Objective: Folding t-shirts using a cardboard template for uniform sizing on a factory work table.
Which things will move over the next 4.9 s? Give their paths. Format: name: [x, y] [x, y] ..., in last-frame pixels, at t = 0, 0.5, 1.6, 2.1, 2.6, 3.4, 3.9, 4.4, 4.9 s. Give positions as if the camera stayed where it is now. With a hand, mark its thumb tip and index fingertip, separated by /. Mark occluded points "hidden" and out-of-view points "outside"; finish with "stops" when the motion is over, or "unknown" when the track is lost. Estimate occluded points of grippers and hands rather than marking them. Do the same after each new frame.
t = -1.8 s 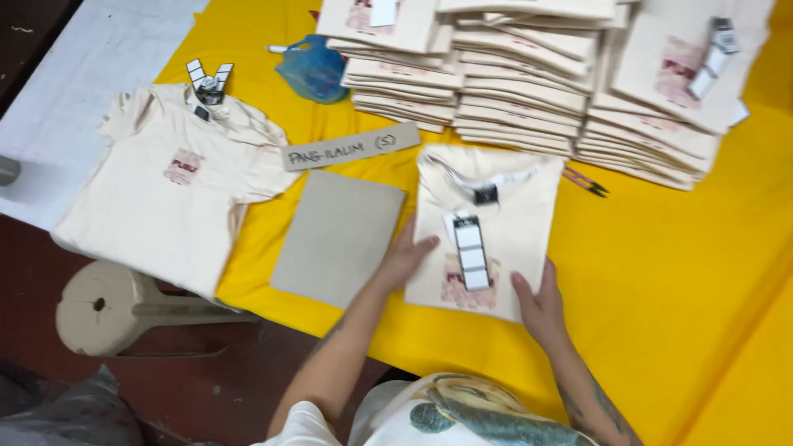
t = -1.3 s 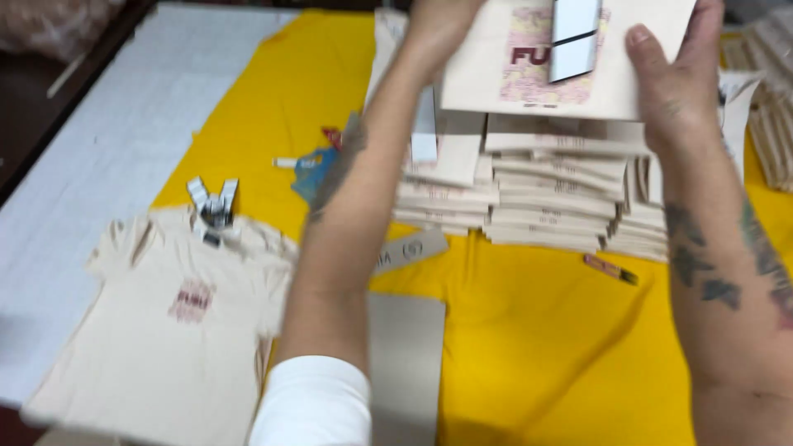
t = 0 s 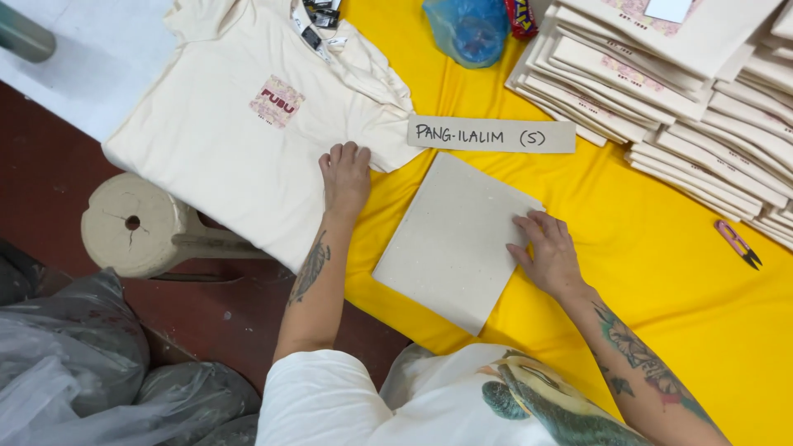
cream t-shirt with pink FUBU print: [254, 130] [278, 129] outside outside outside [737, 397] stops
left hand: [362, 164]/[365, 156] [296, 154]/[288, 156] outside outside [677, 250]/[674, 242] [563, 335]/[537, 291] [489, 336]/[496, 323] [494, 280]/[481, 264] [469, 250]/[459, 251]
right hand: [514, 244]/[519, 221] [535, 285]/[541, 266] outside outside outside outside outside outside outside

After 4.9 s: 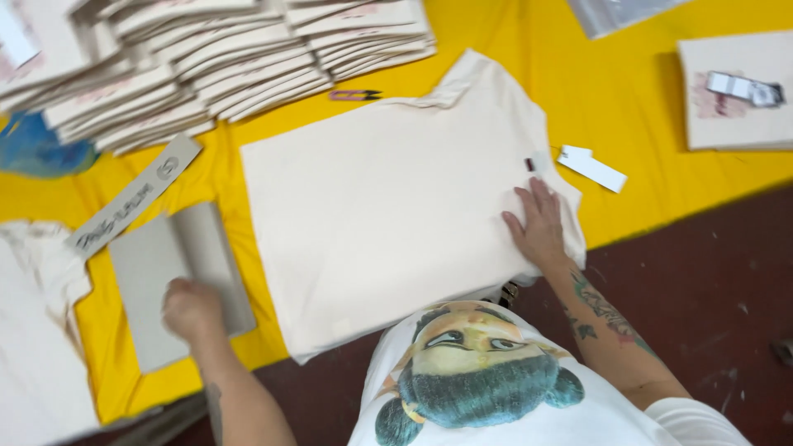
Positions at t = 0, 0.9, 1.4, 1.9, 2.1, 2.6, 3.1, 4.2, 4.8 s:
cream t-shirt with pink FUBU print: [403, 211] [403, 211] [403, 211] [403, 211] [403, 211] [403, 211] [435, 201] [437, 220] [422, 222]
gray cardboard sheet: [167, 291] [500, 189] [508, 172] [492, 170] [493, 172] [491, 176] [501, 175] [491, 219] [491, 219]
left hand: [190, 284]/[191, 290] [510, 152]/[503, 130] [518, 130]/[523, 109] [514, 133]/[518, 111] [511, 132]/[519, 111] [508, 134]/[519, 113] [450, 106]/[445, 94] [295, 170]/[295, 168] [279, 211]/[254, 210]
right hand: [503, 212]/[516, 187] [561, 210]/[571, 188] [520, 209]/[526, 186] [498, 188]/[500, 158] [498, 188]/[500, 159] [495, 190]/[499, 157] [500, 189]/[501, 158] [503, 186]/[520, 148] [503, 175]/[521, 148]

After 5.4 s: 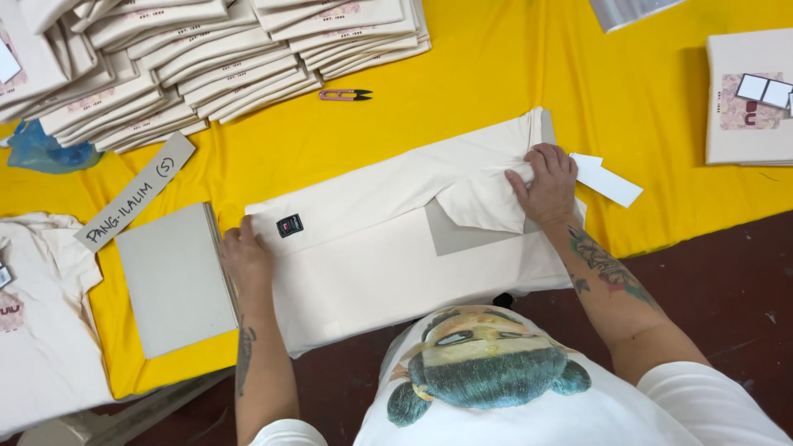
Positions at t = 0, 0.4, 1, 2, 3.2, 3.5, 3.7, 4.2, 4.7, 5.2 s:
cream t-shirt with pink FUBU print: [409, 235] [414, 230] [423, 221] [431, 220] [423, 217] [435, 205] [426, 205] [416, 212] [402, 213] [390, 216]
left hand: [255, 238]/[246, 218] [341, 245]/[346, 221] [476, 326]/[476, 325] [516, 320]/[513, 322] [499, 317]/[484, 314] [459, 195]/[487, 185] [464, 184]/[497, 177] [335, 289]/[334, 281] [278, 268]/[277, 250] [255, 262]/[250, 255]
right hand: [506, 171]/[527, 157] [514, 165]/[526, 163] [524, 147]/[528, 149] [521, 170]/[533, 150] [530, 164]/[533, 153] [538, 169]/[535, 169] [523, 216]/[527, 189] [528, 178]/[535, 173] [537, 171]/[534, 163] [533, 173]/[533, 166]

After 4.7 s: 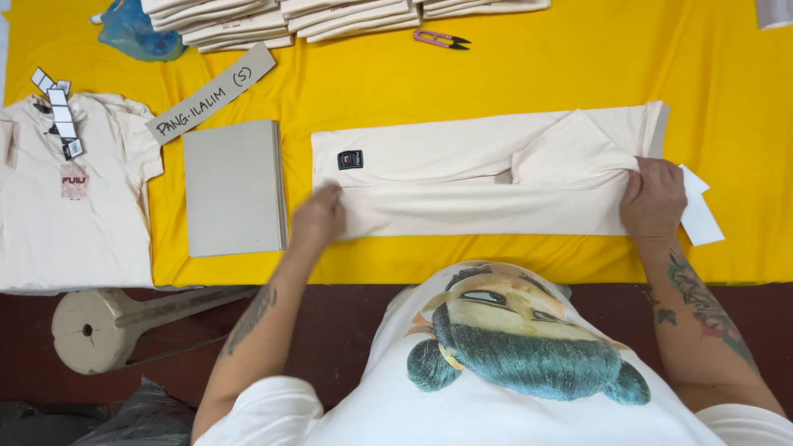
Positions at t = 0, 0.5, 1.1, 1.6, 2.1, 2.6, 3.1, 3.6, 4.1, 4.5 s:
cream t-shirt with pink FUBU print: [483, 177] [473, 177] [466, 173] [490, 171] [480, 179] [486, 175] [496, 180] [490, 179] [491, 176] [592, 159]
left hand: [336, 205]/[339, 187] [315, 193]/[311, 186] [556, 145]/[545, 127] [588, 193]/[594, 176] [614, 170]/[609, 165] [617, 165]/[614, 162] [483, 181]/[479, 178] [343, 186]/[319, 167] [353, 182]/[334, 175] [583, 93]/[594, 84]
right hand: [638, 168]/[636, 158] [633, 169]/[633, 162] [631, 173]/[634, 160] [622, 162]/[632, 163] [627, 162]/[628, 161] [635, 162]/[642, 156] [592, 192]/[603, 172] [589, 194]/[606, 163] [531, 231]/[544, 194] [521, 251]/[529, 220]

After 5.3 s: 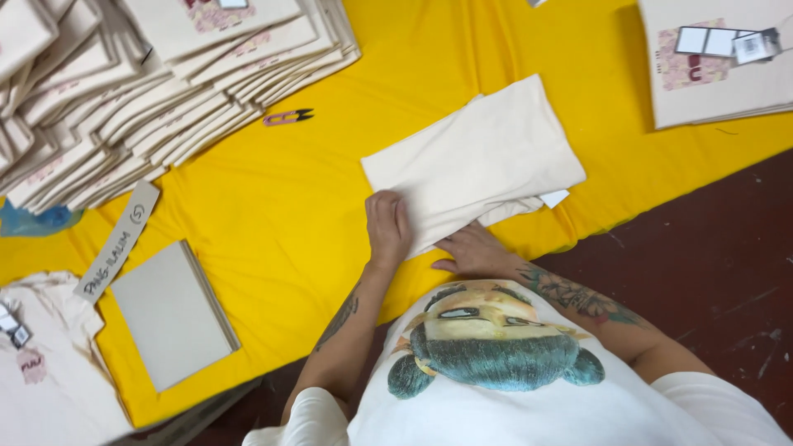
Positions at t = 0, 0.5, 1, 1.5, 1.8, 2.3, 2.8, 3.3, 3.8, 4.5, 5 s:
cream t-shirt with pink FUBU print: [473, 164] [474, 162] [473, 162] [469, 162] [465, 163] [478, 164] [475, 166] [477, 149] [418, 188] [418, 191] [421, 196]
left hand: [397, 204]/[399, 198] [449, 209]/[455, 189] [458, 212]/[465, 188] [462, 221]/[470, 194] [459, 220]/[469, 196] [452, 213]/[455, 191] [401, 190]/[393, 180] [393, 180]/[442, 172] [358, 245]/[392, 237] [414, 207]/[417, 193] [436, 124]/[427, 117]
right hand: [434, 267]/[431, 243] [438, 266]/[439, 245] [561, 168]/[579, 168] [561, 143]/[581, 149] [555, 128]/[567, 128] [483, 154]/[489, 122] [488, 167]/[507, 141] [571, 110]/[550, 99] [525, 157]/[536, 138] [487, 198]/[491, 179] [487, 200]/[490, 183]

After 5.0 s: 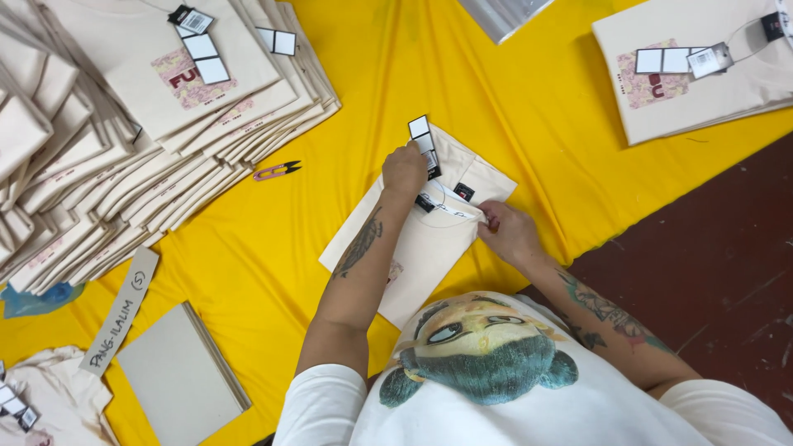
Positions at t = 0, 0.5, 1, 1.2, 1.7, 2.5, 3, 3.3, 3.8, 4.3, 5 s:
cream t-shirt with pink FUBU print: [415, 229] [413, 230] [405, 224] [412, 226] [413, 228] [409, 241] [408, 241] [402, 243] [397, 242] [390, 240] [402, 243]
left hand: [421, 159]/[412, 153] [417, 157]/[418, 152] [377, 197]/[386, 187] [424, 166]/[403, 159] [410, 180]/[400, 158] [399, 184]/[404, 185] [408, 176]/[404, 176] [393, 174]/[394, 174] [404, 181]/[408, 167] [452, 218]/[461, 216] [404, 184]/[414, 181]
right hand: [480, 227]/[481, 210] [481, 226]/[482, 209] [475, 183]/[487, 163] [454, 163]/[479, 134] [424, 132]/[427, 134] [427, 187]/[413, 170] [421, 183]/[422, 153] [404, 189]/[400, 193] [437, 165]/[428, 163] [463, 182]/[446, 200] [423, 181]/[415, 174]

